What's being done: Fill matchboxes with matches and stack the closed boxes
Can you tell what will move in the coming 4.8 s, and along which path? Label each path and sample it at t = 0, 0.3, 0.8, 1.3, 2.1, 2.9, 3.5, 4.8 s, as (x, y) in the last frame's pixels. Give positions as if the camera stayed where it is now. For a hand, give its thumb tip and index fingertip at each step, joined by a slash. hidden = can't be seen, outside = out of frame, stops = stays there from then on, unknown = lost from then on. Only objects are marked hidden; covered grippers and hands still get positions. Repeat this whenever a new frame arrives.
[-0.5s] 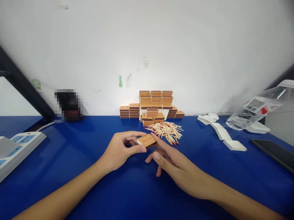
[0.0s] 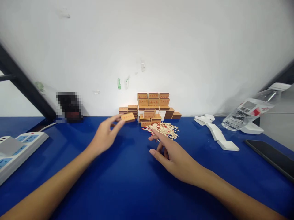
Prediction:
orange matchbox: (128, 117) (121, 106) stops
orange matchbox sleeve: (177, 113) (177, 113) (177, 113) (177, 112) (184, 115) (120, 126) hidden (120, 130)
white matchbox tray: (217, 133) (217, 133) (217, 133) (217, 133) hidden (218, 131) (161, 142) (146, 151)
left hand: (125, 120)/(124, 114) (117, 106)/(118, 104) (123, 112)/(120, 114) (134, 136)/(136, 137) (138, 139)/(139, 139) (122, 128)/(120, 122) (134, 137)/(133, 129) (146, 154)/(146, 147)
right hand: (153, 150)/(150, 128) (156, 147)/(150, 137) (166, 133)/(166, 137) (181, 116)/(183, 117) (188, 115)/(190, 121) (217, 134)/(228, 133) (161, 139)/(162, 143) (167, 142)/(166, 141)

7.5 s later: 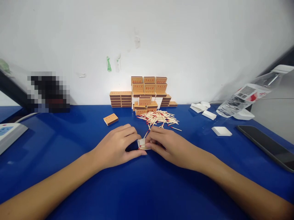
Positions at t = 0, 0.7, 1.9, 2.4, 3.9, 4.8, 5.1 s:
white matchbox tray: (144, 144) (143, 146) (144, 145) (145, 145) (137, 126) (143, 139) (143, 139)
small bunch of red-tipped matches: hidden hidden (154, 132) (159, 136) (148, 136) (144, 141) (144, 142)
left hand: (145, 152)/(141, 142) (146, 155)/(142, 145) (143, 149)/(142, 143) (144, 150)/(143, 143) (137, 129)/(132, 126) (142, 143)/(140, 137) (142, 144)/(140, 138)
right hand: (147, 144)/(148, 149) (144, 151)/(146, 154) (154, 132)/(157, 135) (149, 134)/(144, 134) (150, 137)/(153, 139) (155, 135)/(157, 136) (154, 132)/(155, 134)

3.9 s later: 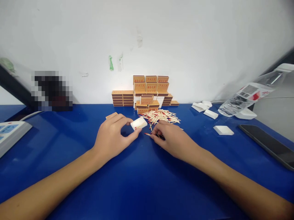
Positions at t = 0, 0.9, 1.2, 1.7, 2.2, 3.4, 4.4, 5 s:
white matchbox tray: (139, 124) (145, 137) (145, 137) (144, 140) (145, 141) stops
small bunch of red-tipped matches: (150, 134) (146, 139) (146, 140) hidden hidden hidden hidden hidden
small bunch of red-tipped matches: hidden (156, 134) (154, 130) (146, 142) hidden hidden hidden hidden
small bunch of red-tipped matches: hidden hidden hidden hidden (160, 132) (148, 144) hidden hidden
small bunch of red-tipped matches: hidden hidden hidden hidden hidden hidden (155, 131) (147, 143)
left hand: (139, 127)/(133, 125) (144, 141)/(142, 135) (144, 142)/(141, 136) (146, 144)/(142, 138) (145, 146)/(142, 139) (146, 148)/(143, 141) stops
right hand: (152, 135)/(154, 137) (157, 133)/(159, 135) (155, 130)/(157, 132) (153, 140)/(154, 143) (161, 130)/(166, 132) (156, 144)/(158, 145) (157, 131)/(161, 134) (154, 141)/(155, 142)

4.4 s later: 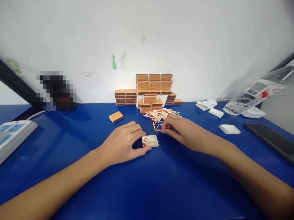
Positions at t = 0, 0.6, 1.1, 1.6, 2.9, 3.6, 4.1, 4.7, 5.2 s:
small bunch of red-tipped matches: (159, 130) (152, 141) hidden hidden hidden hidden hidden hidden hidden
right hand: (162, 129)/(165, 133) (158, 140)/(159, 141) (160, 140)/(160, 143) (161, 133)/(154, 133) (156, 140)/(155, 143) (160, 129)/(161, 133) (169, 122)/(170, 124) (168, 127)/(173, 129) (173, 123)/(173, 127)

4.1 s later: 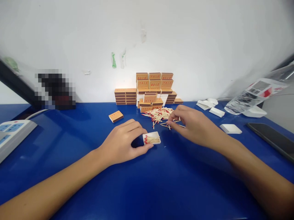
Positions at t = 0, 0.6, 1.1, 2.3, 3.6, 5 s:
small bunch of red-tipped matches: hidden (166, 126) (167, 125) (161, 131) (152, 142) (151, 142)
right hand: (169, 121)/(170, 123) (169, 127)/(173, 129) (173, 123)/(173, 126) (161, 129)/(165, 133) (154, 140)/(155, 141) (156, 140)/(157, 143)

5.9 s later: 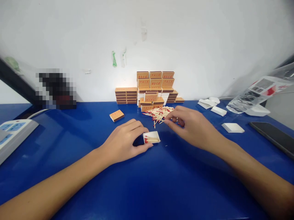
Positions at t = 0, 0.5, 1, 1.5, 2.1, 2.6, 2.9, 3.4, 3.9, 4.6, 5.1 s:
small bunch of red-tipped matches: hidden hidden hidden hidden hidden (159, 122) (159, 123) (157, 128) (151, 136) hidden hidden
right hand: (167, 121)/(168, 125) (172, 120)/(165, 122) (161, 123)/(162, 127) (163, 124)/(155, 124) (162, 125)/(161, 126) (162, 123)/(159, 125) (160, 123)/(160, 123) (160, 125)/(163, 129) (154, 135)/(153, 137) (167, 118)/(167, 121) (166, 123)/(171, 128)

